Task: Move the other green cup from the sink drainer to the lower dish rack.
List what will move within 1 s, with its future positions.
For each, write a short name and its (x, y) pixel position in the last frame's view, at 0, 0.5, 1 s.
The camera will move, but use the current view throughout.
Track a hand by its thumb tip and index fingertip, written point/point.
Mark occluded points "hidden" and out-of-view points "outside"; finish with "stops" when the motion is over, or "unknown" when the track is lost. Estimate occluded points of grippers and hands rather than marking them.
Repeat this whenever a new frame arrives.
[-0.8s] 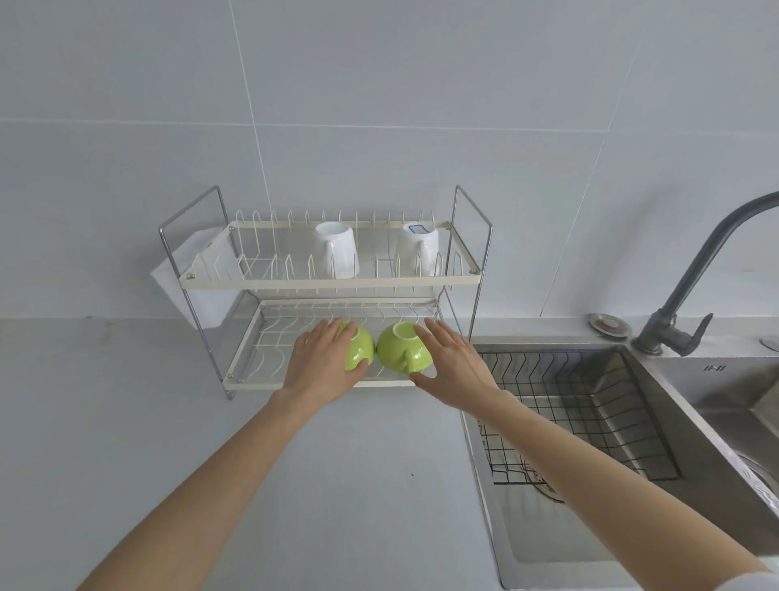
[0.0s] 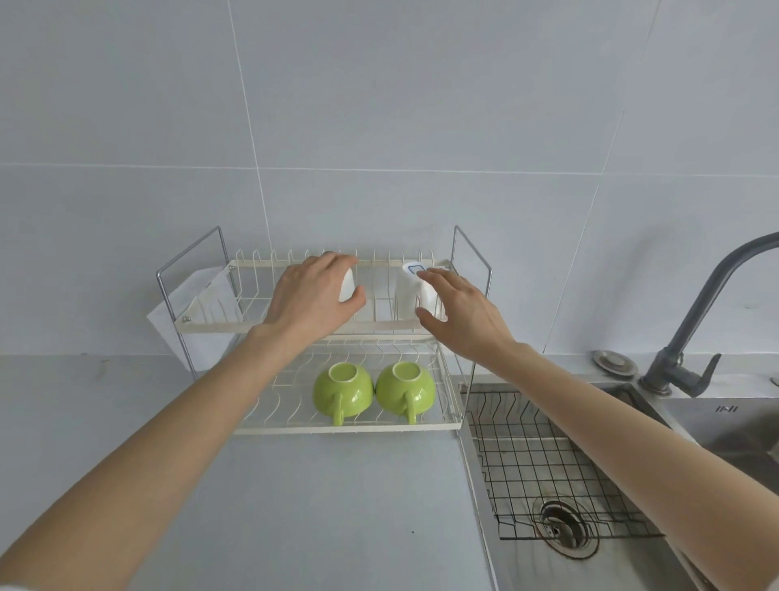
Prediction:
plain white cup: (340, 288) (335, 291) (354, 294)
right hand: (418, 304)/(417, 265) (405, 279)/(408, 245) (404, 287)/(407, 269)

